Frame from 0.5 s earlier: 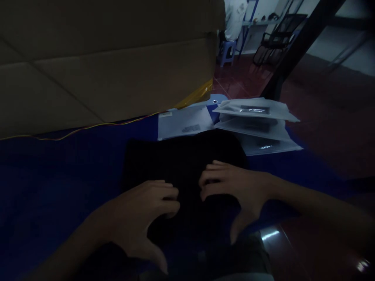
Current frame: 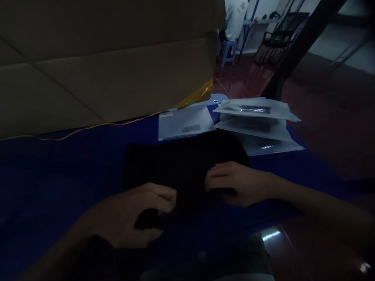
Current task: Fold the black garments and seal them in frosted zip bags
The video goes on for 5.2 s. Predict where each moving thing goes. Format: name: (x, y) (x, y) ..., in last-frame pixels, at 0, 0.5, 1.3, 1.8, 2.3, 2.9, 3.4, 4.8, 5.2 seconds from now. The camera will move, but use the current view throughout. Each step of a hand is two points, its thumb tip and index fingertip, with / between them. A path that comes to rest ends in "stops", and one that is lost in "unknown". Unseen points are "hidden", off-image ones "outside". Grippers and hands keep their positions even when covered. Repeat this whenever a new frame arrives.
black garment: (186, 176) (181, 178) (185, 164) (183, 160) (184, 161) (183, 162) (185, 161) (196, 176) (196, 181)
left hand: (160, 226)/(168, 218) (134, 153)/(157, 152) (156, 164)/(167, 145) (170, 181)/(178, 155) (172, 184)/(185, 160) (183, 202)/(196, 173) (165, 174)/(177, 155) (171, 197)/(189, 179) (180, 185)/(183, 150)
right hand: (218, 195)/(206, 198) (211, 158)/(213, 162) (215, 164)/(207, 151) (225, 172)/(200, 156) (216, 149)/(215, 131) (200, 182)/(186, 161) (220, 146)/(206, 132) (219, 148)/(228, 145) (225, 160)/(214, 151)

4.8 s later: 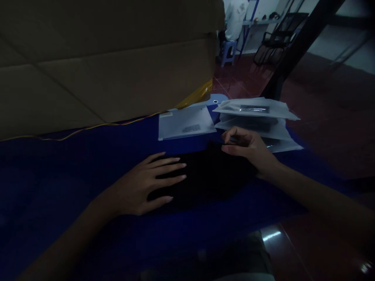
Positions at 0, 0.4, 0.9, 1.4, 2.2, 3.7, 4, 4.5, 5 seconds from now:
black garment: (196, 176) (196, 180) (191, 183) (193, 172) (194, 166) (189, 171) (194, 167) (192, 168) (190, 188)
frosted zip bag with label: (186, 123) (186, 123) (186, 123) (186, 123) (186, 123) (186, 123) (186, 123) (186, 123) (176, 138)
left hand: (172, 196)/(189, 179) (180, 184)/(184, 149) (170, 190)/(193, 164) (178, 194)/(194, 168) (169, 177)/(190, 170) (183, 191)/(192, 161) (184, 195)/(194, 161) (166, 164)/(171, 142) (166, 160)/(166, 149)
right hand: (219, 148)/(228, 144) (225, 159)/(214, 151) (212, 193)/(193, 182) (213, 176)/(196, 165) (207, 163)/(197, 145) (207, 204)/(188, 195) (202, 200)/(203, 181) (212, 169)/(194, 161) (206, 182)/(190, 180)

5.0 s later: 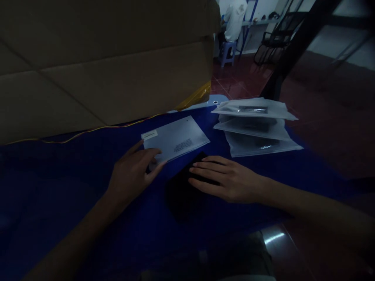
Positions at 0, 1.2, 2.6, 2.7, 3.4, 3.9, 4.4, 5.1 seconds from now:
black garment: (189, 190) (190, 192) (193, 180) (194, 178) (194, 169) (192, 168) stops
frosted zip bag with label: (175, 140) (177, 143) (185, 149) (186, 149) (186, 153) (192, 156) (191, 157) (194, 159)
left hand: (165, 161)/(165, 151) (162, 167)/(171, 161) (175, 176)/(178, 170) (176, 177)/(180, 172) (178, 181)/(181, 179) (181, 183)/(183, 183) (180, 182)/(184, 185) (189, 197)/(191, 185)
right hand: (205, 183)/(189, 181) (205, 185)/(191, 181) (214, 167)/(188, 162) (216, 165)/(189, 160) (208, 168)/(194, 165) (206, 172)/(198, 171) (205, 174)/(197, 175) (206, 170)/(198, 167)

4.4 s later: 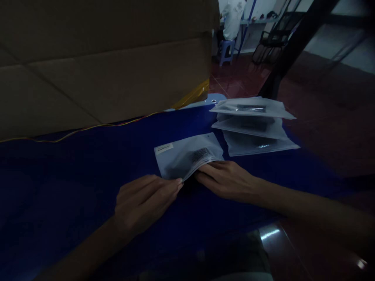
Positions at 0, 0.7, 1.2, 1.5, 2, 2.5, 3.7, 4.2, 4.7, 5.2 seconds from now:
black garment: (189, 168) (188, 166) (192, 168) (193, 168) (187, 163) (181, 157) (182, 166) (182, 166) (181, 164) (138, 143)
frosted zip bag with label: (188, 156) (192, 159) (197, 164) (196, 164) (193, 157) (184, 152) (182, 164) (181, 163) (181, 162) (136, 142)
left hand: (177, 182)/(182, 185) (187, 197)/(189, 185) (174, 204)/(193, 201) (181, 207)/(191, 208) (177, 187)/(181, 195) (173, 179)/(176, 188) (186, 194)/(183, 154) (185, 191)/(184, 153) (165, 174)/(180, 152) (123, 155)/(126, 135)
right hand: (203, 174)/(195, 174) (203, 170)/(196, 166) (196, 213)/(192, 214) (196, 215)/(204, 213) (203, 173)/(205, 176) (227, 144)/(223, 148) (194, 190)/(185, 155) (194, 188)/(185, 156) (194, 190)/(184, 153) (195, 187)/(186, 154)

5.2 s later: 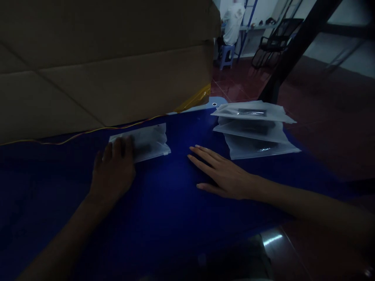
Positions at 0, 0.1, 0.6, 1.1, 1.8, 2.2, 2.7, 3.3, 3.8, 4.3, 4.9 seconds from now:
black garment: (141, 145) (137, 144) (129, 140) (126, 141) stops
frosted zip bag with label: (139, 144) (136, 142) (128, 139) stops
frosted zip bag with label: (250, 130) (250, 130) (250, 130) (251, 129) (216, 151) (198, 153) (196, 150) (189, 154) (186, 158) (184, 162) (192, 163)
black garment: hidden hidden hidden (254, 128) (214, 150) (197, 154) (196, 152) (190, 156) (187, 159) (183, 167) (190, 165)
frosted zip bag with garment: (253, 112) (253, 112) (253, 112) (253, 112) (210, 127) (206, 128) (215, 118) (222, 122) stops
left hand: (127, 158)/(130, 137) (125, 155)/(129, 135) (133, 148)/(127, 125) (178, 193)/(191, 167) (179, 185)/(192, 168) (163, 167)/(169, 158) (162, 165)/(164, 165) (154, 159)/(152, 163) (167, 169)/(165, 168) (190, 202)/(197, 203) (156, 174)/(167, 172)
right hand: (197, 190)/(188, 157) (198, 190)/(188, 158) (197, 188)/(189, 160) (211, 153)/(218, 136) (200, 180)/(188, 167) (207, 169)/(195, 158) (211, 153)/(219, 132) (217, 171)/(218, 163) (212, 177)/(215, 180) (202, 201)/(211, 207) (220, 191)/(225, 198)

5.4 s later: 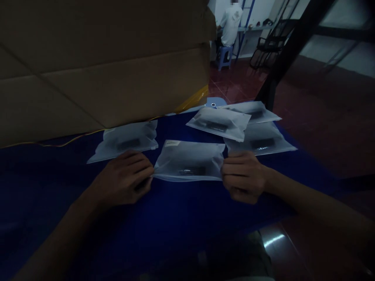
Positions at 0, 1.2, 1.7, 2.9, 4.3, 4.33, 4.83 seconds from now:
frosted zip bag with label: (190, 161) (189, 160) (193, 159) (186, 140) (183, 139) stops
black garment: (189, 164) (188, 166) (192, 175) (189, 181) (200, 186) (201, 185) (190, 175)
left hand: (150, 170)/(154, 174) (177, 182)/(176, 188) (179, 184)/(191, 162) (167, 171)/(175, 150) (177, 185)/(190, 166) (178, 187)/(192, 172) (159, 190)/(155, 201)
right hand: (228, 183)/(233, 190) (203, 178)/(193, 171) (202, 180)/(196, 176) (202, 191)/(196, 185) (205, 169)/(202, 171) (206, 166)/(203, 169) (228, 147)/(218, 150)

